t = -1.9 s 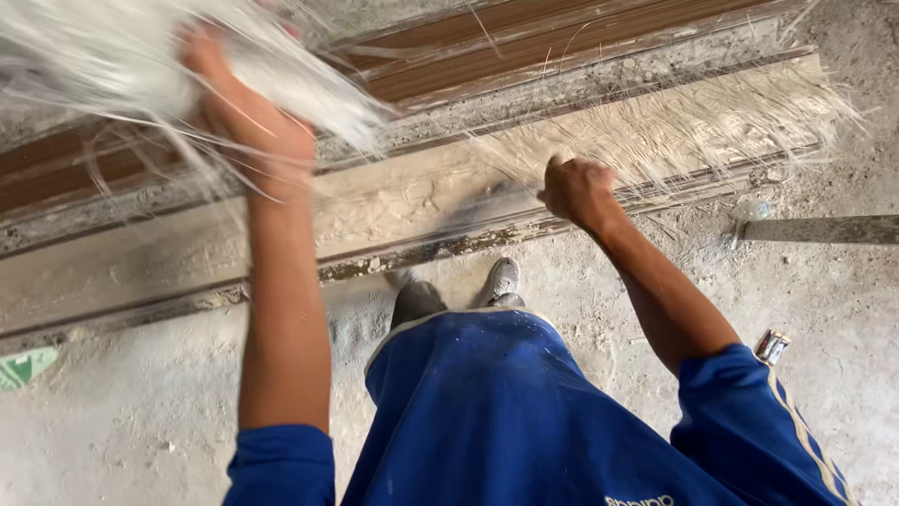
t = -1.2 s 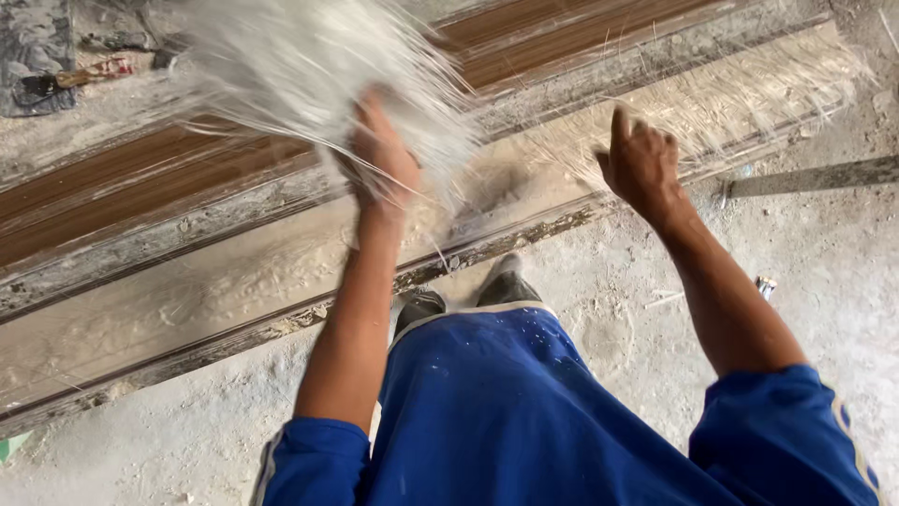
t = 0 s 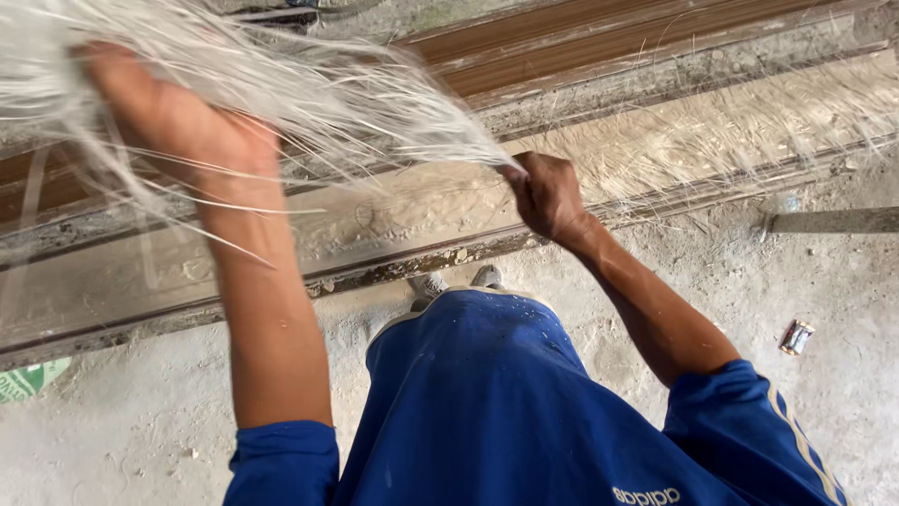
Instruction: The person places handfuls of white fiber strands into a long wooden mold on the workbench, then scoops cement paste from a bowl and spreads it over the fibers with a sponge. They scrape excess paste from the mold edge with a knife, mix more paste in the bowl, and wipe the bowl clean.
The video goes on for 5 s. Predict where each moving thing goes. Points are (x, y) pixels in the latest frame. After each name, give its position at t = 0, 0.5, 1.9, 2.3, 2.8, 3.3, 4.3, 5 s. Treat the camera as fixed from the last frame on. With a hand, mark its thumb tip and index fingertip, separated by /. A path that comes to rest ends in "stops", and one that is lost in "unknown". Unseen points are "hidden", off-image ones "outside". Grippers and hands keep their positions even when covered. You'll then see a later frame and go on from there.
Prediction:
bundle of white fiber strands: (197, 70) (340, 82) (211, 170) (204, 137) (270, 71) (236, 74) (145, 107) (154, 96)
left hand: (99, 53)/outside (374, 116)/(376, 107) (262, 177)/(271, 162) (252, 153)/(265, 140) (233, 45)/(270, 43) (224, 59)/(266, 66) (142, 94)/(170, 82) (173, 120)/(171, 120)
right hand: (505, 172)/(514, 177) (452, 120)/(458, 110) (456, 172)/(457, 175) (404, 161)/(416, 151) (441, 153)/(450, 158) (348, 145)/(374, 152) (329, 142)/(343, 114) (246, 173)/(276, 175)

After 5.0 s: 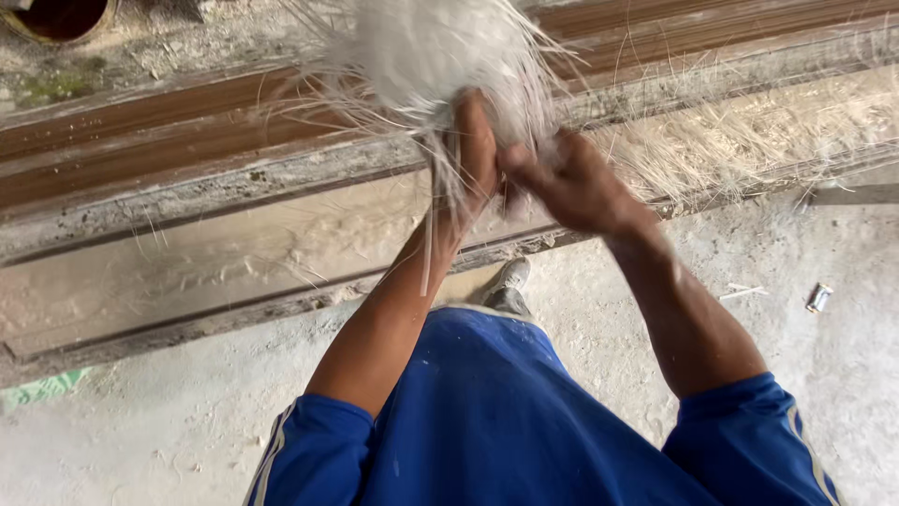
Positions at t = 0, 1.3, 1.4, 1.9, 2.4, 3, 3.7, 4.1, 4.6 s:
bundle of white fiber strands: (435, 59) (166, 75) (110, 92) (165, 141) (150, 112) outside (165, 141) (36, 100) (113, 107)
left hand: (446, 89)/(455, 89) (157, 75)/(208, 26) (62, 79)/(109, 21) (110, 108)/(150, 69) (205, 135)/(241, 122) outside (224, 181)/(235, 175) outside/(9, 74) (120, 106)/(149, 105)
right hand: (539, 155)/(552, 157) (438, 193)/(454, 199) (457, 194)/(471, 193) (397, 203)/(412, 209) (307, 210)/(333, 205) (339, 248)/(340, 258) (326, 187)/(350, 150) (364, 206)/(378, 217) (274, 192)/(296, 206)

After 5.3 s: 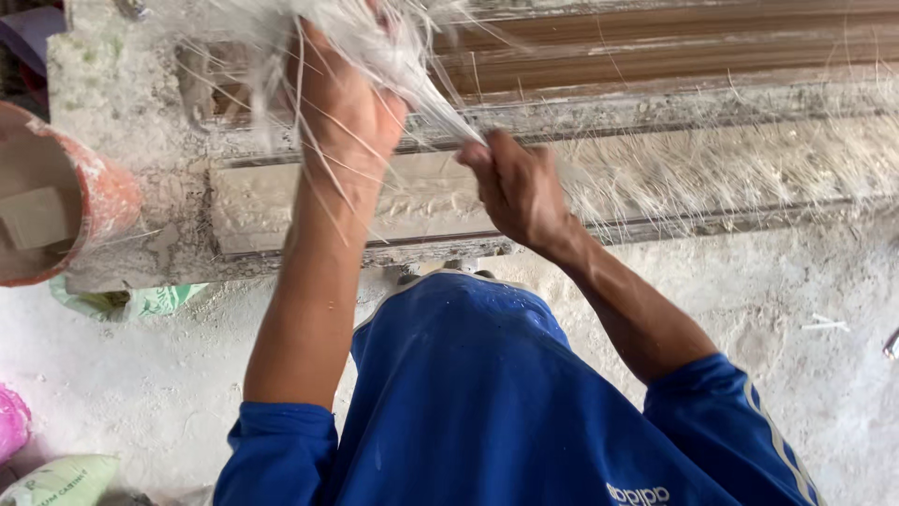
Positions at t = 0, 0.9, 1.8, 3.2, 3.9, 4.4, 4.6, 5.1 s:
bundle of white fiber strands: (351, 42) hidden (184, 97) (110, 79) (24, 80) outside outside outside
right hand: (475, 154)/(477, 164) (459, 174)/(475, 171) (472, 191)/(483, 182) (295, 164)/(314, 181) (137, 130)/(163, 137) (205, 166)/(243, 179) (213, 183)/(233, 181) (294, 180)/(290, 132)

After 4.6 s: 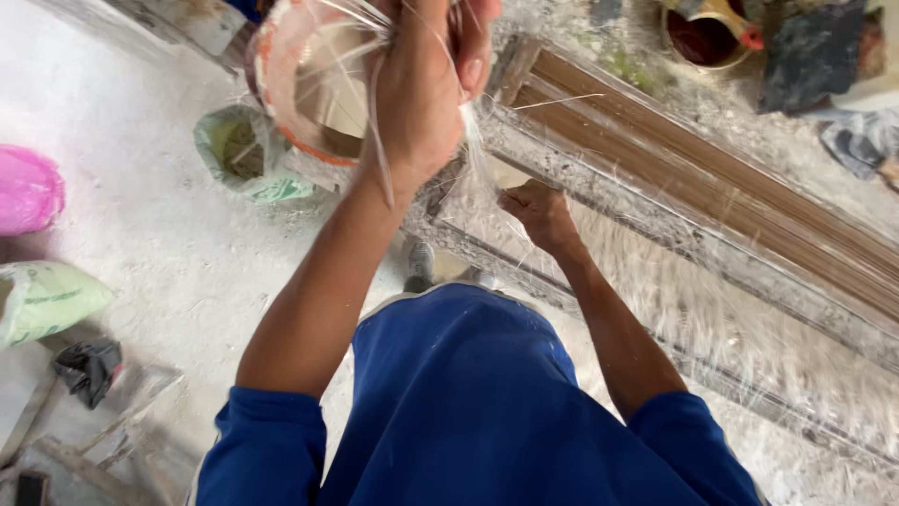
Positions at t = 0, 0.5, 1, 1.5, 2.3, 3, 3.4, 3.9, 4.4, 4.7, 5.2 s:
bundle of white fiber strands: (414, 56) (439, 82) (430, 76) (440, 147) hidden hidden hidden hidden hidden hidden hidden
left hand: outside/(472, 40) (496, 16)/(528, 76) (446, 16)/(477, 59) (481, 158)/(483, 153) (473, 62)/(453, 23) (531, 153)/(544, 119) (492, 108)/(505, 55) (497, 204)/(513, 166) (492, 224)/(485, 219) (501, 253)/(499, 233) (457, 273)/(452, 258)
right hand: (496, 191)/(503, 195) (528, 214)/(549, 176) (510, 155)/(513, 154) (643, 89)/(636, 44) (462, 201)/(467, 197) (533, 161)/(540, 120) (507, 183)/(517, 152) (572, 240)/(594, 220) (506, 195)/(499, 183) (539, 169)/(539, 170) (511, 93)/(519, 107)

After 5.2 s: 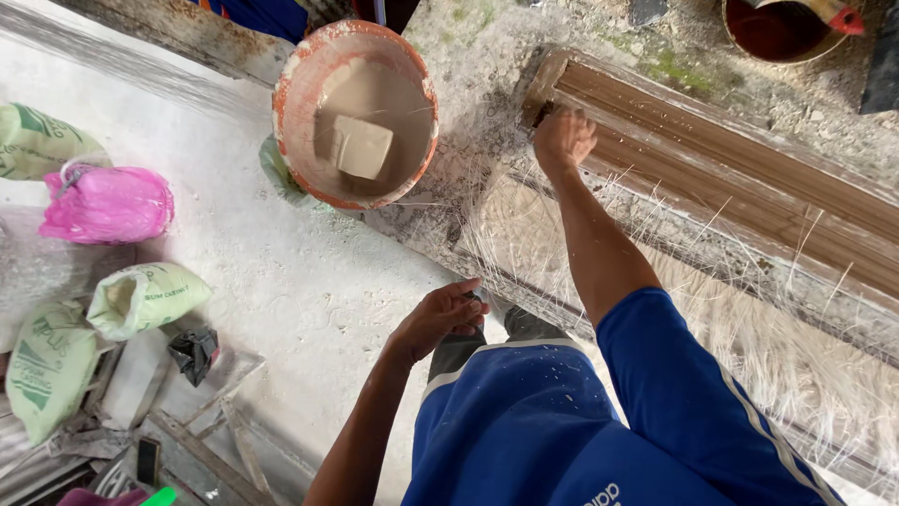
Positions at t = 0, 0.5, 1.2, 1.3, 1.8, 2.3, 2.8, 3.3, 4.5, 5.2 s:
left hand: (478, 303)/(479, 281) (472, 282)/(471, 260) (483, 297)/(476, 272) (485, 298)/(478, 273) (506, 304)/(498, 278) (498, 310)/(491, 285) (499, 309)/(491, 284) (473, 307)/(467, 281) (434, 284)/(433, 264) (418, 277)/(417, 259)
right hand: (544, 102)/(554, 115) (478, 215)/(484, 201) (820, 242)/(816, 277) (799, 227)/(791, 262) (679, 207)/(674, 206) (696, 242)/(685, 250) (690, 250)/(686, 259) (599, 161)/(606, 170) (592, 160)/(604, 155) (582, 159)/(585, 138)

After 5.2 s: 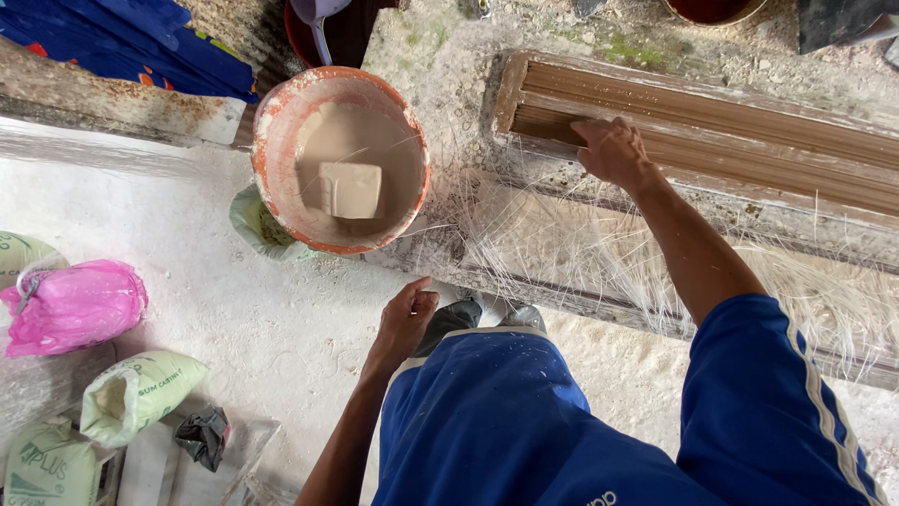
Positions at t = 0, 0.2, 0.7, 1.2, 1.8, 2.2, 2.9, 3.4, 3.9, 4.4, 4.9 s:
orange bucket of cement paste: (341, 160) (341, 160) (341, 160) (341, 160) (341, 160) (341, 160) (341, 160) (341, 160) (341, 160) (341, 160) (346, 107)
left hand: (436, 297)/(428, 279) (443, 291)/(436, 275) (447, 295)/(442, 277) (476, 303)/(474, 283) (616, 325)/(610, 306) (690, 331)/(678, 310) (805, 367)/(786, 345) (847, 403)/(817, 375) (753, 409)/(729, 385) (540, 446)/(525, 426) (432, 373)/(422, 357)
right hand: (565, 147)/(562, 127) (563, 148)/(563, 143) (572, 133)/(576, 140) (583, 244)/(588, 238) outside (791, 322)/(792, 314) outside outside outside (615, 180)/(621, 158) (354, 130)/(341, 91)

